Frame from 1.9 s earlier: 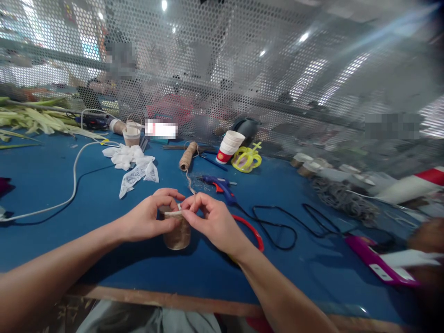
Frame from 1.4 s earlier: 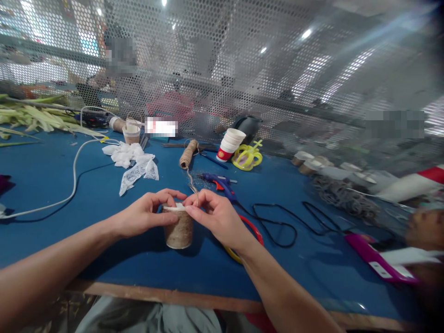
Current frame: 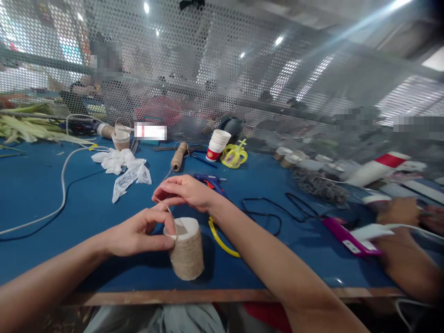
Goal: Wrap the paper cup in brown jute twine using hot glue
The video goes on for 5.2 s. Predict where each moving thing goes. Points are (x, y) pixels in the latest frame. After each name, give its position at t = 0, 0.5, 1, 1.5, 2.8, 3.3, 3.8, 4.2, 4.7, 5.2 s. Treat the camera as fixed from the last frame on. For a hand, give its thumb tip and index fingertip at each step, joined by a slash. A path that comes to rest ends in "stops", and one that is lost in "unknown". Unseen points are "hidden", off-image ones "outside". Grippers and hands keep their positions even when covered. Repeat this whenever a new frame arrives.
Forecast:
paper cup wrapped in jute twine: (186, 249) (181, 212) (178, 213) (175, 205) stops
blue hot glue gun: (212, 182) (211, 182) (218, 168) (211, 201) (213, 205) (214, 201) (213, 198) (213, 198) (210, 208) (213, 197)
left hand: (177, 243)/(173, 244) (171, 210)/(163, 214) (171, 209)/(166, 211) (168, 201)/(163, 204) (169, 201)/(164, 205) stops
right hand: (159, 187)/(156, 196) (216, 186)/(219, 186) (213, 182)/(215, 181) (202, 213)/(200, 214) (212, 214)/(198, 213) (205, 211)/(202, 213) (206, 210)/(209, 219) (206, 208)/(207, 218) (202, 214)/(201, 223) (207, 207)/(205, 215)

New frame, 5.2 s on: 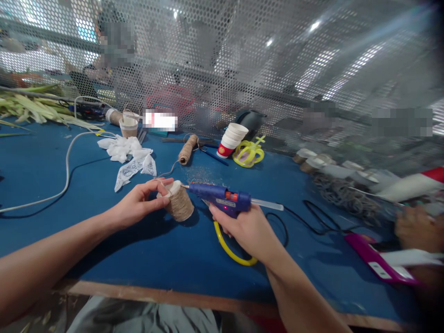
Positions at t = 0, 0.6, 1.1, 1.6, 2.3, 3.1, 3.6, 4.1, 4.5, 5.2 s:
paper cup wrapped in jute twine: (180, 202) (180, 202) (179, 203) (179, 202) (179, 204) (180, 214) (183, 223) (184, 228) (184, 232) (178, 237)
blue hot glue gun: (222, 197) (222, 198) (223, 203) (221, 193) (215, 176) (217, 177) stops
left hand: (173, 198)/(168, 203) (172, 198)/(166, 203) (171, 199)/(165, 203) (172, 199)/(167, 203) (172, 201)/(167, 203) (173, 203)/(166, 207) (173, 212)/(168, 215) (170, 214)/(168, 216) (167, 215)/(167, 216) (160, 212)/(161, 213)
right hand: (214, 207)/(211, 215) (212, 206)/(212, 215) (210, 214)/(214, 227) (210, 202)/(219, 219) (215, 175)/(224, 183) (189, 180)/(194, 193) (197, 188)/(201, 196) (196, 191)/(199, 198) (196, 192)/(195, 198) (197, 204)/(206, 206)

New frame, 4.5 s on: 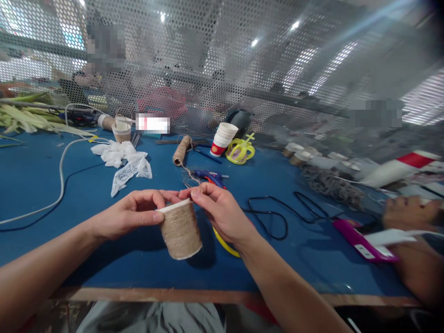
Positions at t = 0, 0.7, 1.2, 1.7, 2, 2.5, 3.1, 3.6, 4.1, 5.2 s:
paper cup wrapped in jute twine: (180, 230) (175, 235) (178, 224) (179, 204) (170, 208) (167, 206) (172, 211) (172, 214) (171, 212) (179, 204)
left hand: (164, 215)/(164, 216) (157, 213)/(158, 213) (165, 217)/(167, 205) (166, 193)/(175, 191) (176, 219)/(187, 210) (179, 223)/(182, 211) (173, 213)/(173, 193) (174, 212)/(176, 209) (168, 207)/(171, 209) (173, 194)/(168, 198)
right hand: (190, 192)/(190, 197) (192, 202)/(200, 203) (192, 199)/(204, 202) (198, 189)/(207, 191) (189, 198)/(199, 202) (188, 198)/(198, 203) (183, 202)/(190, 206) (178, 206)/(185, 212) (181, 203)/(186, 207) (213, 188)/(215, 188)

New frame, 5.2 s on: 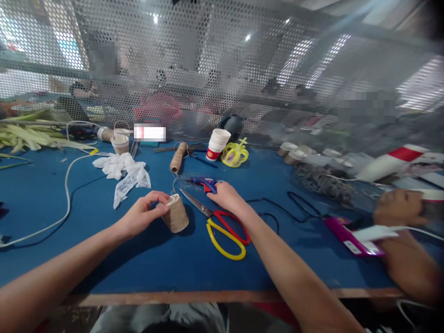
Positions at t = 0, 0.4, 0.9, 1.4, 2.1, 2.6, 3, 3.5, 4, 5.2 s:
blue hot glue gun: (207, 184) (217, 168) (208, 198) (205, 204) (201, 210) (202, 209) (203, 208) (205, 207) (204, 209) (207, 204)
right hand: (209, 193)/(211, 193) (210, 182)/(212, 180) (199, 208)/(202, 215) (195, 213)/(202, 226) (191, 221)/(195, 231) (193, 220)/(196, 228) (194, 219)/(198, 230) (195, 218)/(198, 228) (195, 218)/(199, 230) (197, 212)/(209, 229)

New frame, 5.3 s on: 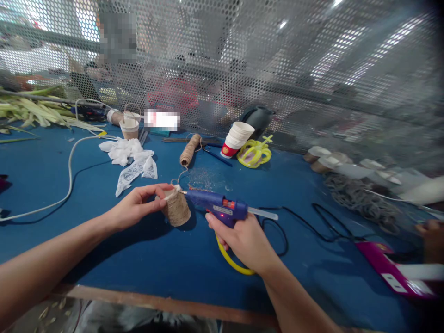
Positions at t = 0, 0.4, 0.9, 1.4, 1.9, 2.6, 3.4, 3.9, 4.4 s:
paper cup wrapped in jute twine: (178, 208) (178, 208) (178, 208) (178, 208) (178, 208) (177, 208) (177, 213) (175, 216) (169, 233)
blue hot glue gun: (220, 205) (220, 206) (219, 210) (219, 202) (220, 206) (220, 208) (234, 178) (217, 180) (221, 184)
left hand: (169, 200)/(164, 207) (169, 201)/(164, 208) (169, 201)/(164, 208) (169, 202)/(164, 209) (169, 201)/(163, 208) (169, 201)/(164, 208) (169, 203)/(164, 208) (168, 208)/(165, 210) (165, 219)/(161, 224)
right hand: (206, 213)/(217, 233) (206, 215)/(217, 234) (205, 221)/(212, 235) (208, 211)/(215, 225) (207, 215)/(217, 232) (206, 219)/(215, 236) (223, 184)/(225, 190) (219, 179)/(224, 187) (175, 182)/(175, 197)

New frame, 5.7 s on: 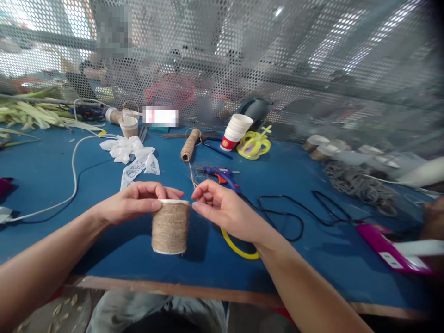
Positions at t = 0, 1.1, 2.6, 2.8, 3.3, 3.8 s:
paper cup wrapped in jute twine: (171, 227) (176, 225) (177, 224) (178, 218) (175, 220) (179, 231)
left hand: (161, 204)/(164, 207) (166, 222)/(168, 207) (176, 219)/(173, 219) (178, 221)/(178, 211) (176, 213)/(176, 215) (177, 216)/(174, 216)
right hand: (192, 203)/(194, 201) (192, 207)/(192, 212) (189, 207)/(187, 214) (188, 208)/(184, 215) (184, 210)/(178, 213) (193, 188)/(184, 190)

